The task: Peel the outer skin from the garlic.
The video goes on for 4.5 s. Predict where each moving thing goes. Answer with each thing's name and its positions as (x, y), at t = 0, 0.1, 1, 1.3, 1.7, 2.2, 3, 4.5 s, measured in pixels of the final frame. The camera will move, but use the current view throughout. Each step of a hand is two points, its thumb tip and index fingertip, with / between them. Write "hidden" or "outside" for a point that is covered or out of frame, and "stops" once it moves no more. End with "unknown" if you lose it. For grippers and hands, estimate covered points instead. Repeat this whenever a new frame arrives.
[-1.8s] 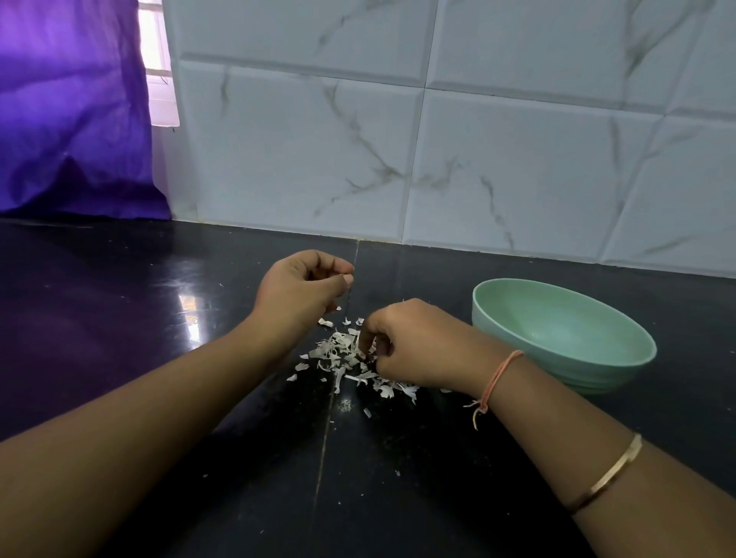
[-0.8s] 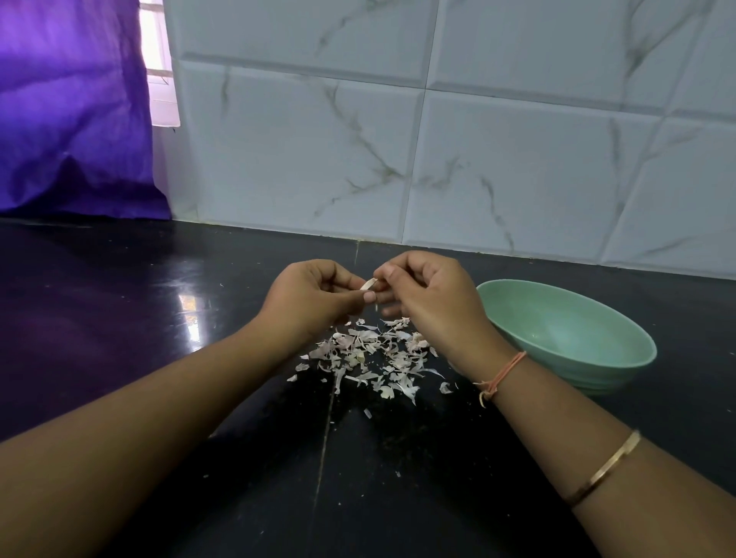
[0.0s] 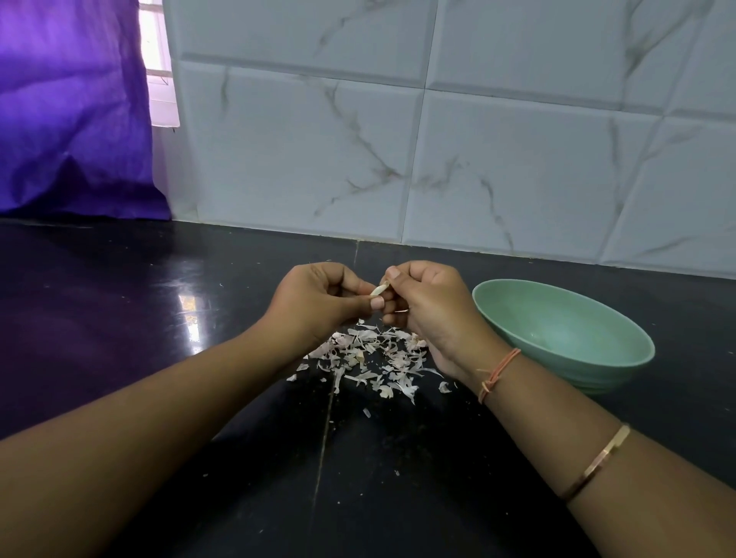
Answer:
small garlic clove: (379, 290) (381, 290) (367, 279) (369, 284) (380, 289) (383, 287) hidden hidden
left hand: (383, 306)/(375, 299) (384, 306)/(378, 299) (377, 294)/(370, 285) (380, 296)/(370, 289) (384, 305)/(378, 300) (377, 296)/(382, 299) (375, 291)/(380, 306) (392, 295)/(384, 305)
right hand: (387, 271)/(378, 290) (387, 271)/(382, 290) (385, 282)/(373, 279) (372, 275)/(370, 284) (383, 276)/(380, 289) (388, 268)/(386, 288) (371, 282)/(374, 290) (384, 285)/(377, 259)

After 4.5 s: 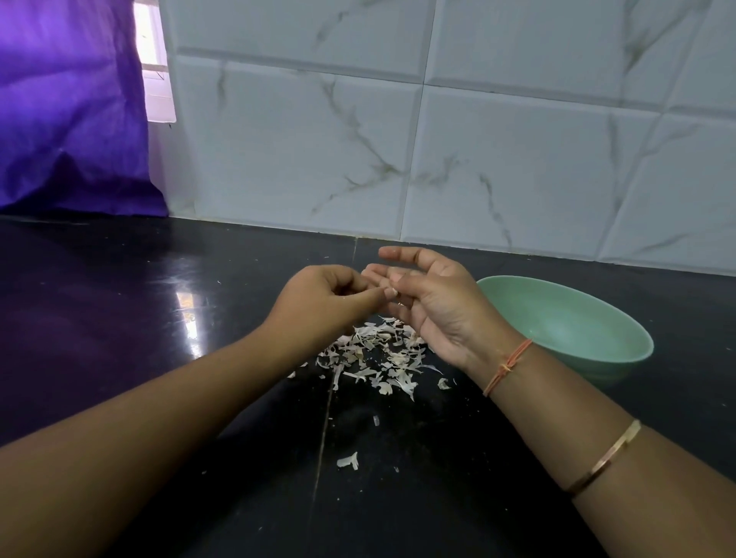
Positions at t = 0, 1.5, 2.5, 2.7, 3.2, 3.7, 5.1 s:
left hand: (391, 291)/(384, 301) (363, 280)/(360, 281) (359, 268)/(345, 296) (339, 283)/(348, 271) (339, 283)/(351, 274) (370, 293)/(371, 289) (364, 277)/(359, 285)
right hand: (383, 281)/(376, 255) (415, 253)/(404, 253) (441, 240)/(446, 242) (392, 264)/(387, 264) (391, 322)/(373, 322) (372, 292)/(366, 265) (371, 265)/(373, 292)

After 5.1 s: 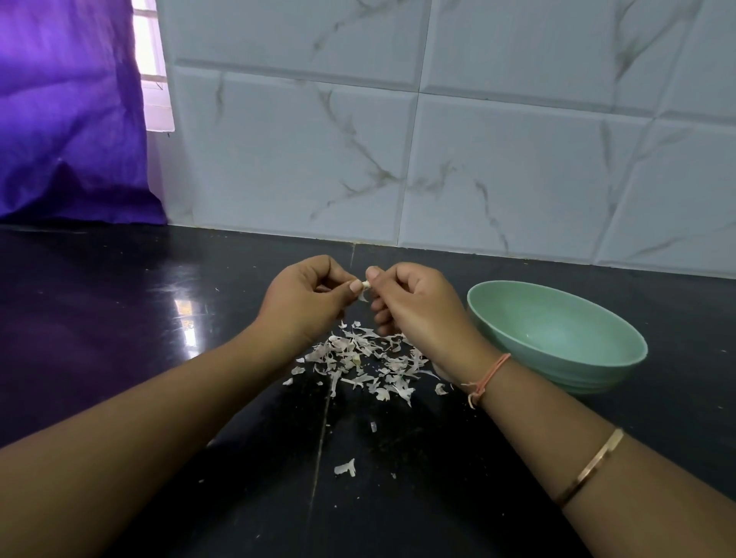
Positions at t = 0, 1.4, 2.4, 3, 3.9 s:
left hand: (360, 283)/(355, 291) (363, 282)/(364, 291) (372, 280)/(372, 280) (362, 281)/(363, 290) (365, 278)/(365, 286)
right hand: (368, 271)/(369, 298) (367, 286)/(370, 276) (370, 274)/(365, 262) (362, 284)/(358, 281) (365, 282)/(361, 277)

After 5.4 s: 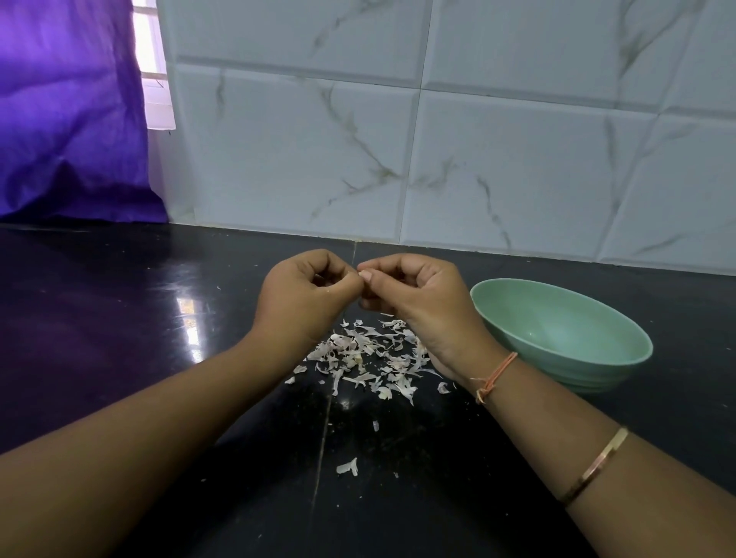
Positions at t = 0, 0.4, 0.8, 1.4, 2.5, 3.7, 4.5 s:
left hand: (359, 272)/(357, 285) (357, 277)/(362, 288) (382, 278)/(372, 280) (373, 281)/(374, 283) (372, 276)/(365, 285) (365, 273)/(362, 271) (368, 277)/(365, 277)
right hand: (364, 277)/(358, 273) (378, 275)/(372, 266) (375, 269)/(374, 267) (379, 273)/(372, 274) (370, 278)/(376, 281) (372, 300)/(382, 298) (382, 262)/(376, 268)

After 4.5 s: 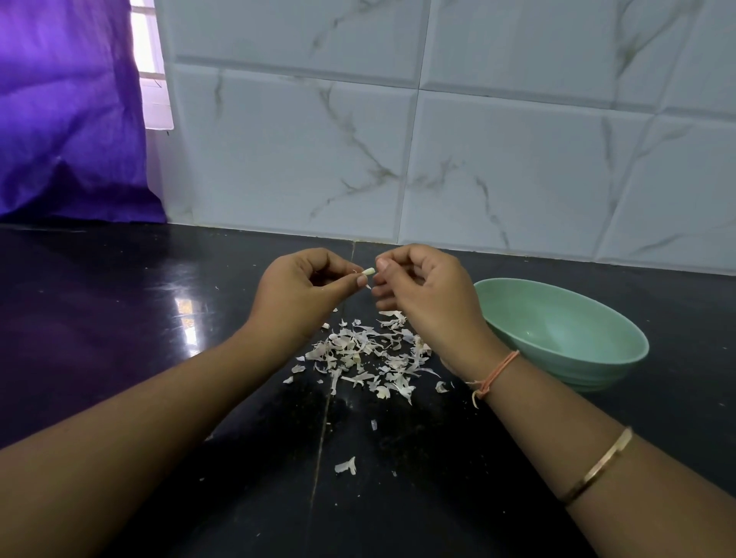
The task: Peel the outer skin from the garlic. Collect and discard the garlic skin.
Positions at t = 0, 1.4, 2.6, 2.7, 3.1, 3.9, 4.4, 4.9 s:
pile of white garlic skins: (370, 357) (370, 357) (360, 354) (353, 354) (362, 355) (371, 357) (363, 355) (363, 356)
left hand: (367, 277)/(363, 276) (338, 304)/(341, 295) (327, 324)/(341, 326) (327, 324)/(339, 327) (339, 310)/(345, 312) (353, 361)/(348, 348) (343, 314)/(348, 315) (339, 284)/(348, 314)
right hand: (380, 261)/(374, 267) (387, 269)/(388, 275) (386, 328)/(359, 327) (374, 342)/(354, 342) (392, 317)/(369, 318) (386, 343)/(348, 327) (368, 320)/(362, 302) (359, 304)/(354, 317)

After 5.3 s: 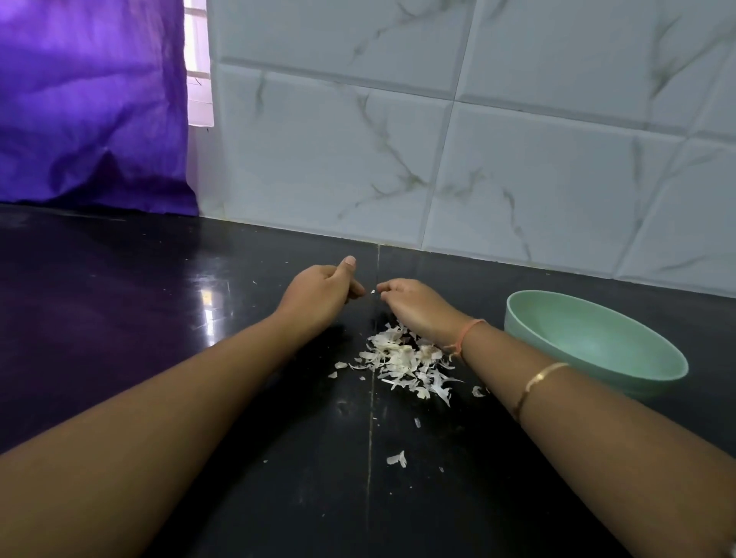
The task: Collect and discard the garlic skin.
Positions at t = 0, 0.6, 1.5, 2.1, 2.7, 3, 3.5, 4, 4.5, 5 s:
pile of white garlic skins: (404, 359) (407, 363) (385, 351) (398, 363) (400, 367) (400, 367) (367, 365) (406, 368) (387, 346) (398, 326)
left hand: (349, 252)/(366, 291) (352, 254)/(370, 290) (367, 261)/(393, 289) (332, 242)/(358, 255) (360, 254)/(384, 282) (390, 271)/(409, 292) (326, 239)/(359, 255) (324, 236)/(358, 254) (328, 238)/(363, 256) (327, 237)/(364, 256)
right hand: (385, 291)/(372, 285) (385, 313)/(383, 327) (365, 350)/(386, 296) (387, 273)/(374, 289) (406, 301)/(384, 327) (398, 308)/(372, 321) (322, 383)/(326, 351) (389, 333)/(372, 329) (360, 349)/(368, 331) (382, 319)/(402, 326)

